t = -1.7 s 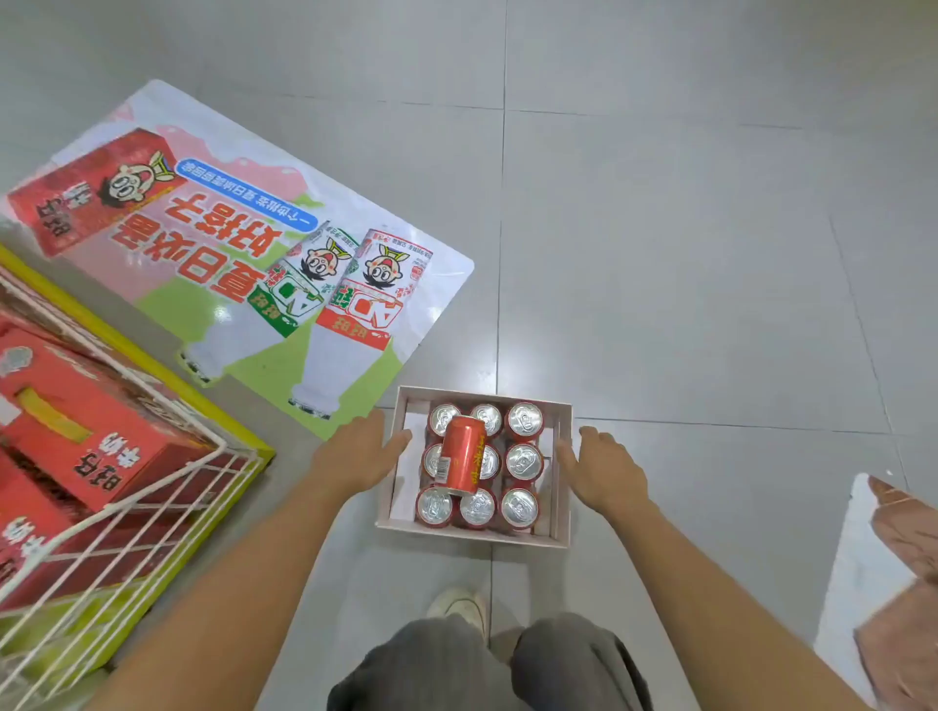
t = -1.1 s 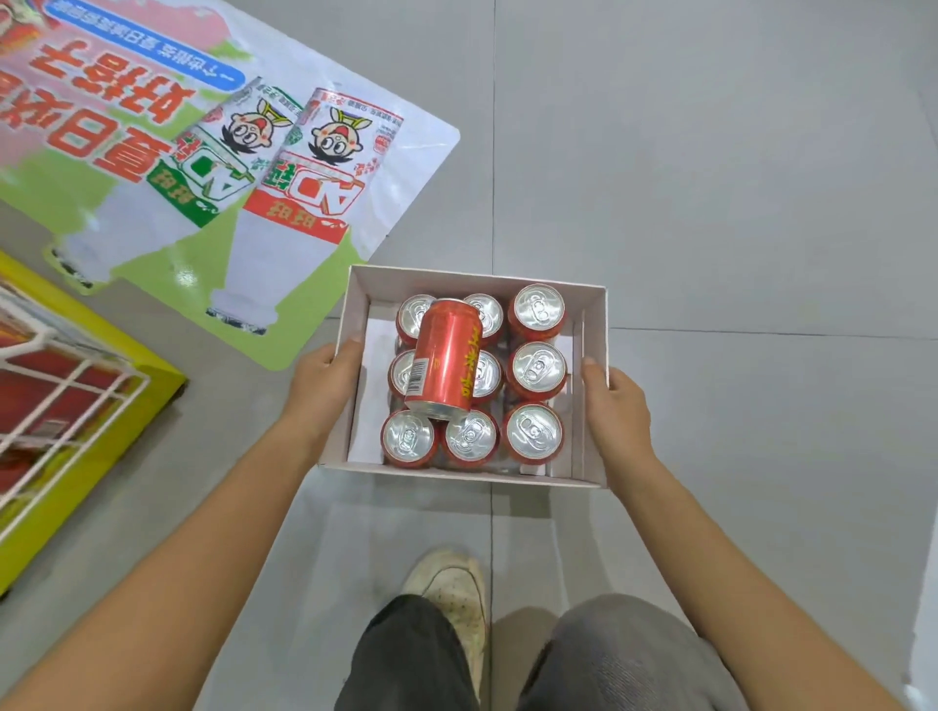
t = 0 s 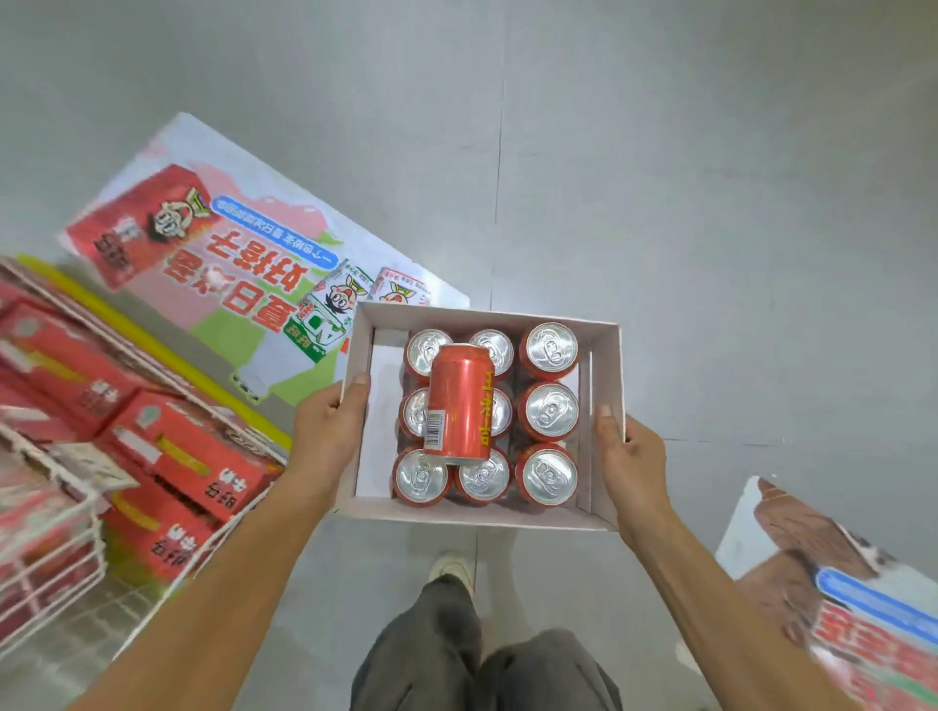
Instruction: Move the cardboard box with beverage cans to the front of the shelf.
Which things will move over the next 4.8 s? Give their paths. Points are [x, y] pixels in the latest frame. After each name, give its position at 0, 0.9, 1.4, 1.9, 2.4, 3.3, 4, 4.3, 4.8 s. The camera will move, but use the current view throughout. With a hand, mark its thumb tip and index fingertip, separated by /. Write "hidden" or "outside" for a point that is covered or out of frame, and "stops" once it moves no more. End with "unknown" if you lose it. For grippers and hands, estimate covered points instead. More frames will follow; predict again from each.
white cardboard box: [482, 418] outside outside outside outside outside outside outside outside
red beverage can: [459, 403] outside outside outside outside outside outside outside outside
red beverage can: [548, 410] outside outside outside outside outside outside outside outside
red beverage can: [416, 413] outside outside outside outside outside outside outside outside
red beverage can: [547, 475] outside outside outside outside outside outside outside outside
red beverage can: [421, 476] outside outside outside outside outside outside outside outside
red beverage can: [482, 476] outside outside outside outside outside outside outside outside
left hand: [360, 377]/[372, 408] outside outside outside outside outside outside outside outside
right hand: [605, 405]/[598, 451] outside outside outside outside outside outside outside outside

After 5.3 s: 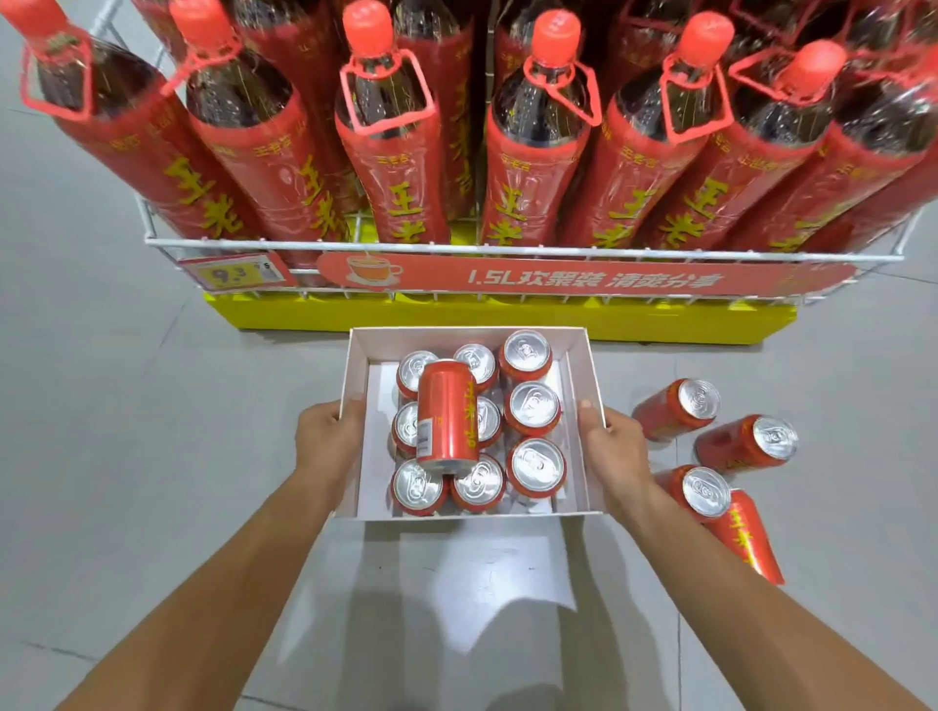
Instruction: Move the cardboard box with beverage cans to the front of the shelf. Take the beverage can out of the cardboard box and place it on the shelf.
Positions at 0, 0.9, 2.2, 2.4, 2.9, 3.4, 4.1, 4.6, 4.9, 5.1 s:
white cardboard box: [469, 425] [473, 404] stops
red beverage can: [447, 415] [451, 391] [476, 370] [484, 309] hidden hidden hidden hidden hidden hidden
red beverage can: [532, 409] [535, 394] [551, 363] [582, 325] hidden hidden hidden hidden hidden hidden
red beverage can: [407, 427] [424, 406] stops
red beverage can: [535, 468] [535, 442] stops
red beverage can: [418, 485] [424, 458] stops
red beverage can: [478, 482] [481, 455] stops
left hand: [359, 397]/[367, 424] [413, 370]/[379, 327] [498, 383]/[473, 320] [508, 333]/[485, 249] unknown
right hand: [584, 401]/[567, 424] [563, 363]/[582, 326] [550, 341]/[573, 334] [580, 265]/[594, 258] unknown

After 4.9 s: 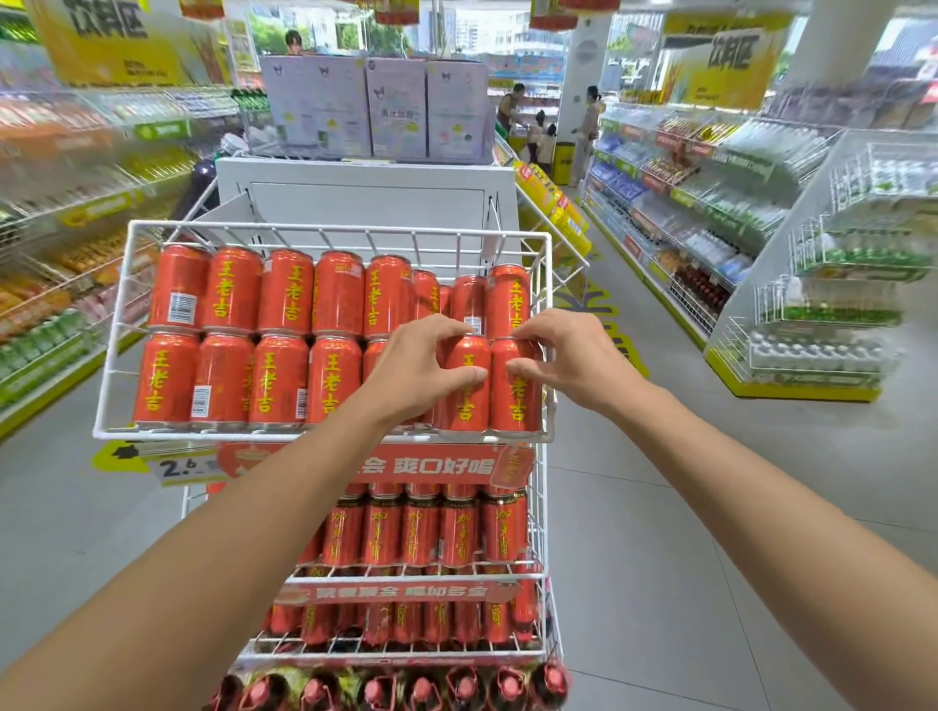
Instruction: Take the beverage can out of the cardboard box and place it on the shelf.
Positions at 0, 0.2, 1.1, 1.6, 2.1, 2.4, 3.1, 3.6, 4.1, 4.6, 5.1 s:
left hand: [487, 371]/[472, 326] [490, 366]/[470, 326] [434, 362]/[415, 330] [218, 611]/[199, 541] outside outside outside outside outside outside outside
right hand: [509, 366]/[514, 337] [504, 363]/[517, 341] [492, 364]/[527, 344] [405, 582]/[486, 513] outside/[237, 695] outside outside outside outside outside outside

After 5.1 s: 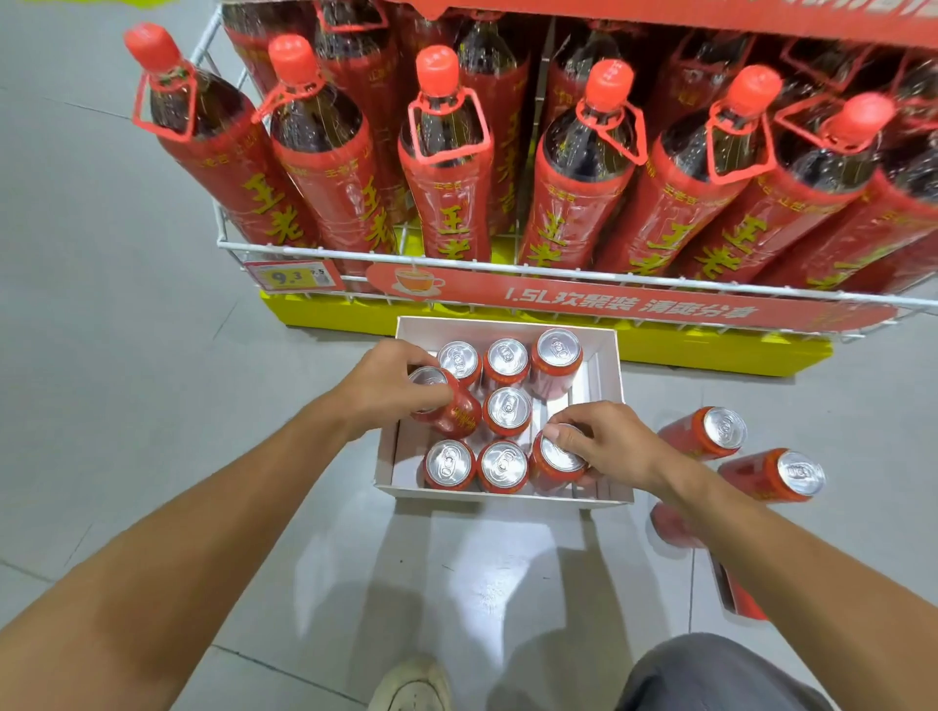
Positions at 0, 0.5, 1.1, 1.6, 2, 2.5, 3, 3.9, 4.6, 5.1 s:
red beverage can: [444, 402] [427, 426] [439, 428] [447, 412] hidden hidden hidden hidden hidden hidden
red beverage can: [557, 456] [553, 436] [510, 457] [522, 429] hidden hidden hidden hidden hidden hidden
left hand: [448, 393]/[448, 386] [430, 407]/[445, 396] [457, 427]/[468, 383] [470, 394]/[467, 364] unknown
right hand: [545, 427]/[554, 440] [547, 397]/[544, 407] [516, 417]/[506, 422] [516, 421]/[518, 387] unknown

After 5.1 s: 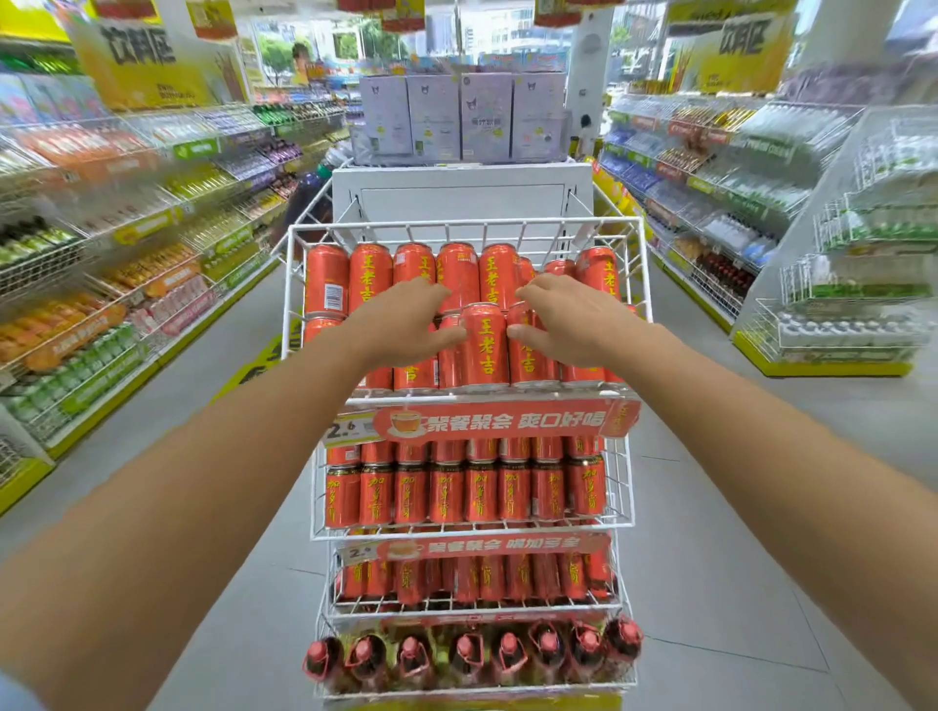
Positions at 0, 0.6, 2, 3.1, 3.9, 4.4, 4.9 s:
left hand: [468, 332]/[442, 312] [392, 542]/[357, 528] outside outside outside outside outside
right hand: [510, 330]/[523, 301] [504, 542]/[543, 501] outside outside outside outside outside

